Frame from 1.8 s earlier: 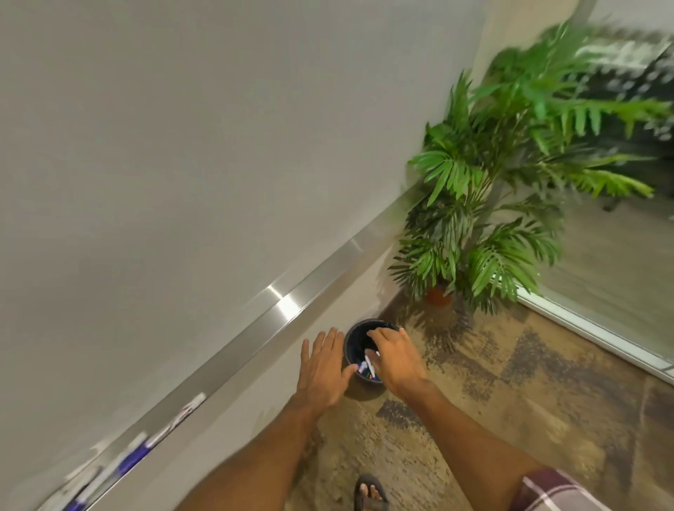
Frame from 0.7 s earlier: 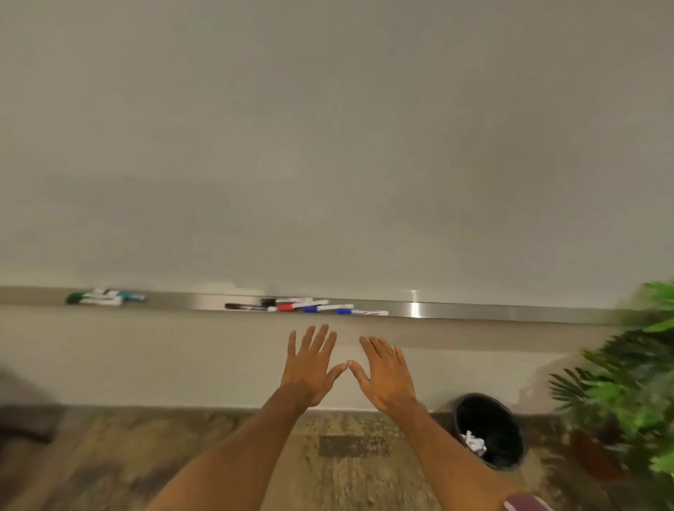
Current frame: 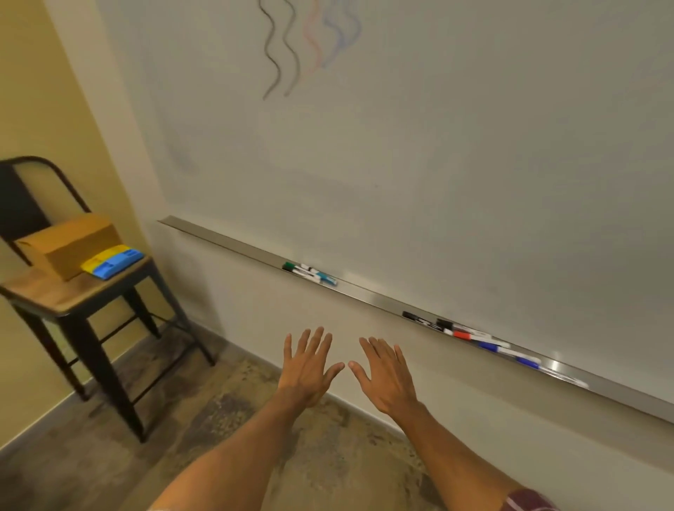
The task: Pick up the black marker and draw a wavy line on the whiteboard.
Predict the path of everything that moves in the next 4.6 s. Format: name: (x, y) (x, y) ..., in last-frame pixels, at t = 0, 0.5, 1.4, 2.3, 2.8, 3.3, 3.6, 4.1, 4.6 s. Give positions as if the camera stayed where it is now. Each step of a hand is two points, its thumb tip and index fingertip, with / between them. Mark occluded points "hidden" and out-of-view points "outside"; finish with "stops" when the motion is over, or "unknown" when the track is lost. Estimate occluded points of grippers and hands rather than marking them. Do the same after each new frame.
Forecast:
black marker with white barrel: (303, 275) (303, 275) (303, 275) (303, 275) (279, 278) (274, 268) (279, 259) (284, 257) (299, 243)
black marker cap: (286, 269) (286, 269) (286, 269) (286, 269) (262, 270) (256, 260) (258, 253) (263, 247) (268, 233)
left hand: (344, 362)/(330, 329) (256, 316)/(253, 292) (266, 269)/(263, 253) (242, 258)/(247, 249) (233, 254)/(240, 244) (235, 242)/(245, 239) (237, 237)/(242, 237) (236, 243)/(240, 235) (243, 219)/(250, 212)
right hand: (356, 360)/(363, 336) (269, 308)/(287, 292) (276, 274)/(288, 263) (252, 259)/(259, 248) (250, 255)/(251, 253) (239, 243)/(241, 239) (239, 235)/(242, 232) (237, 226)/(243, 223) (262, 219)/(265, 213)

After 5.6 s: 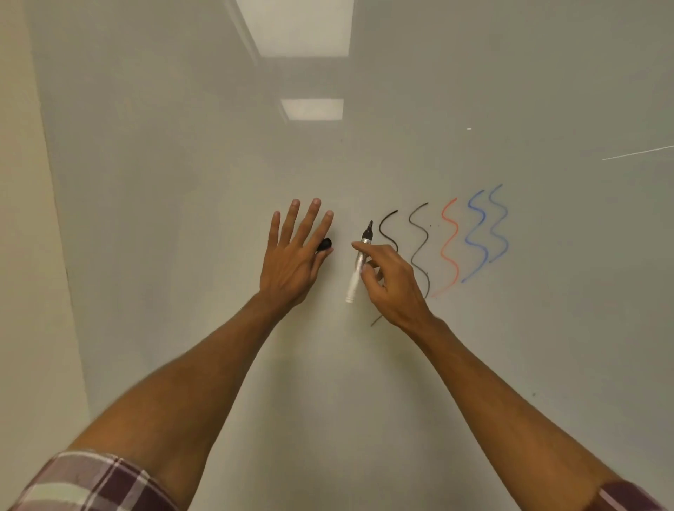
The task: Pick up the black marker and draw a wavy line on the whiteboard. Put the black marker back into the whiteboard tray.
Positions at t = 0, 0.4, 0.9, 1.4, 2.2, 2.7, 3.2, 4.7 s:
black marker with white barrel: (359, 263) (374, 253) (363, 270) (378, 321) (363, 353) (356, 408) (351, 434) outside
black marker cap: (324, 244) (327, 243) (330, 243) (328, 243) (319, 353) (318, 399) (328, 433) outside
left hand: (329, 247)/(325, 213) (328, 243)/(325, 210) (331, 245)/(327, 212) (328, 244)/(327, 213) (319, 357)/(321, 325) (313, 409)/(318, 369) (305, 460)/(318, 415) outside
right hand: (365, 265)/(356, 244) (358, 241)/(358, 235) (354, 258)/(358, 254) (371, 310)/(374, 313) (368, 368)/(353, 352) (353, 411)/(347, 397) (345, 437)/(333, 421) outside

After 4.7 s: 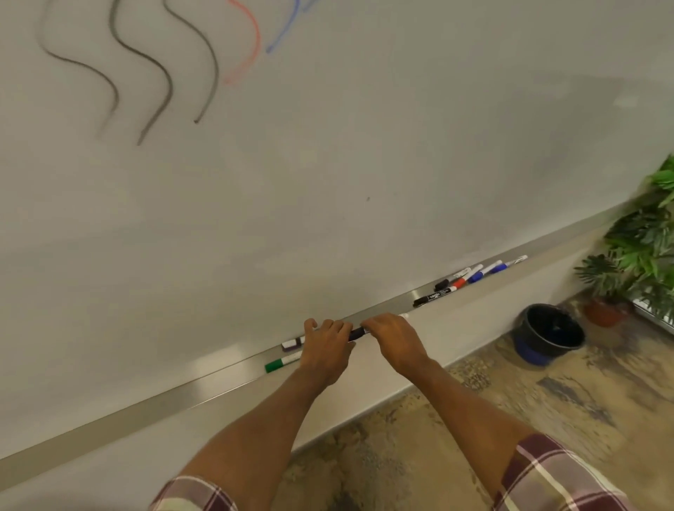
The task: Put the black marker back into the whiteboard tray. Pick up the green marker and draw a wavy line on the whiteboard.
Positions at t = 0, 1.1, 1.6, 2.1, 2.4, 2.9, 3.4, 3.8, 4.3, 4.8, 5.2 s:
black marker with white barrel: (373, 328) (418, 295) (413, 298) stops
black marker cap: (356, 334) (400, 312) stops
green marker with white barrel: (288, 360) (288, 360) (288, 360) (288, 360) (288, 360) (294, 357) (280, 362) (254, 369) (237, 385) (203, 327) (93, 161)
green marker cap: (274, 366) (274, 366) (274, 366) (274, 366) (274, 366) (274, 368) (257, 374) (226, 380) (202, 396) (155, 343) (12, 160)
left hand: (354, 338)/(350, 326) (396, 308)/(392, 292) (355, 329)/(345, 316) (305, 357)/(283, 345) (291, 363)/(269, 353) (272, 376)/(263, 357) (252, 377)/(253, 369) (209, 415)/(213, 396) (188, 428)/(192, 410) (150, 349)/(145, 314) (5, 166)/outside
right hand: (372, 337)/(365, 327) (411, 302)/(408, 294) (363, 327)/(362, 316) (315, 372)/(310, 349) (298, 385)/(292, 360) (278, 369)/(271, 356) (260, 378)/(253, 366) (220, 380)/(219, 378) (187, 406)/(191, 389) (192, 333)/(176, 324) (84, 168)/(92, 129)

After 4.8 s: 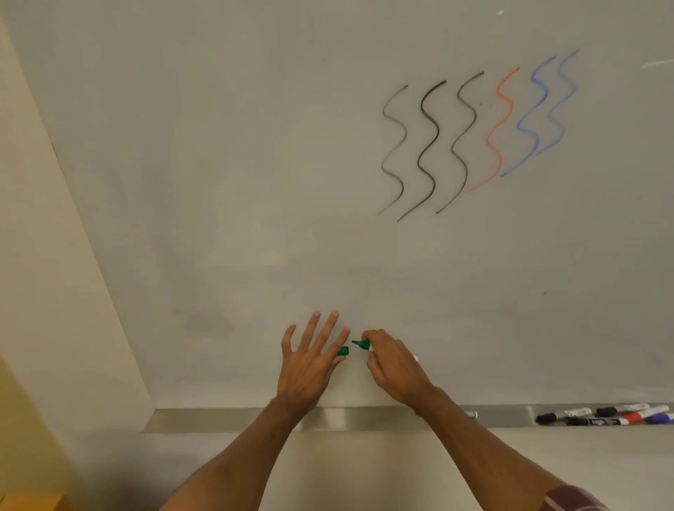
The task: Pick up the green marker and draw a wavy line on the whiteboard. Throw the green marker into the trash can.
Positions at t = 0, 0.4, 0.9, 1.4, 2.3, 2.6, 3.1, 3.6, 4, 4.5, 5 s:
green marker with white barrel: (384, 351) (381, 221) (360, 138) (386, 130) (380, 231) (364, 249) (367, 280) (388, 355) (440, 384) (571, 450) outside
green marker cap: (343, 351) (337, 211) (325, 121) (327, 123) (326, 124) (331, 161) (329, 289) (361, 345) (417, 379) (544, 441) outside
left hand: (340, 354)/(342, 326) (334, 214)/(333, 181) (324, 125)/(317, 89) (327, 128)/(320, 86) (327, 128)/(321, 90) (329, 164)/(329, 128) (326, 292)/(331, 268) (353, 364)/(362, 333) (393, 412)/(406, 387) (512, 460)/(521, 449) outside
right hand: (373, 353)/(362, 342) (373, 222)/(382, 201) (378, 141)/(367, 108) (372, 114)/(373, 103) (374, 211)/(371, 209) (354, 238)/(352, 224) (359, 295)/(351, 280) (388, 362)/(380, 346) (436, 394)/(424, 378) (569, 452)/(553, 434) outside

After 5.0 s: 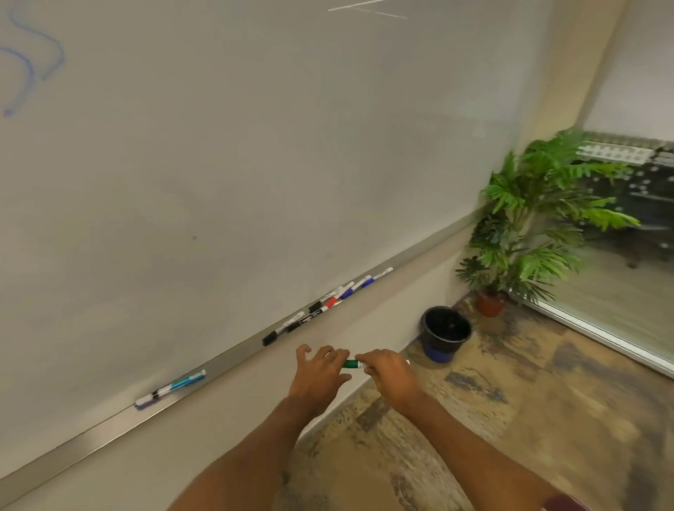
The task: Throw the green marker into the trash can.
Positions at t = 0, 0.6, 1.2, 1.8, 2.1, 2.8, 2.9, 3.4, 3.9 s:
green marker with white barrel: (373, 363) (451, 337) (473, 287) (486, 270) (480, 279) (466, 285) (466, 285) hidden hidden
green marker cap: (351, 363) (430, 333) (456, 283) (472, 267) (469, 276) hidden hidden hidden hidden
left hand: (350, 370)/(349, 351) (437, 331)/(427, 306) (459, 285)/(455, 271) (473, 268)/(468, 258) (470, 276)/(463, 267) (464, 278)/(456, 270) (465, 276)/(457, 268) (466, 261)/(461, 250) (444, 261)/(434, 245)
right hand: (363, 365)/(355, 350) (446, 342)/(435, 327) (467, 287)/(461, 280) (486, 269)/(479, 264) (482, 277)/(474, 274) (480, 280)/(472, 274) (480, 278)/(473, 273) (467, 261)/(469, 254) (448, 255)/(448, 245)

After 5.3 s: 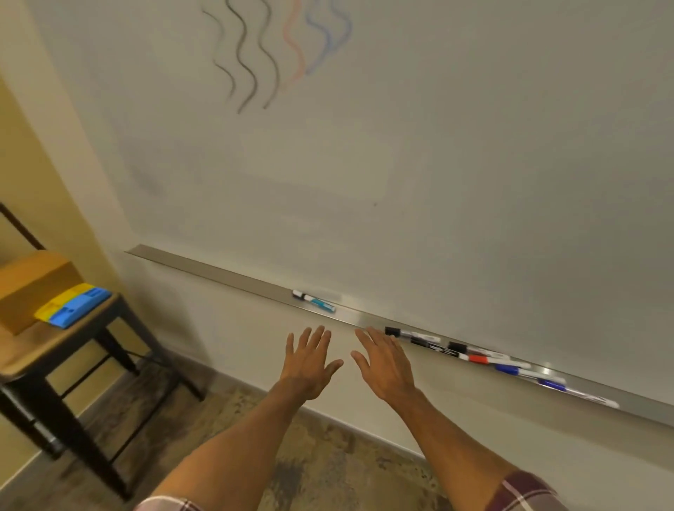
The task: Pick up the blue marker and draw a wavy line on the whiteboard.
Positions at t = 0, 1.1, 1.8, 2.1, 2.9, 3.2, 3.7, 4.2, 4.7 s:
blue marker with turquoise and white barrel: (314, 301) (314, 301) (312, 313) (299, 306) (272, 288) (268, 275) (254, 167) (221, 61) (234, 36)
blue and white marker cap: (298, 294) (298, 294) (291, 302) (279, 295) (241, 276) (242, 262) (227, 157) (195, 34) (197, 30)
left hand: (341, 357)/(327, 327) (281, 307)/(275, 290) (282, 297)/(278, 284) (272, 295)/(275, 278) (228, 275)/(232, 272) (226, 264)/(230, 252) (206, 151)/(209, 126) (166, 27)/outside (167, 23)/outside
right hand: (354, 349)/(359, 325) (289, 306)/(295, 293) (291, 327)/(298, 307) (281, 296)/(282, 287) (225, 265)/(236, 265) (211, 249)/(235, 243) (212, 153)/(213, 139) (167, 33)/(167, 19) outside

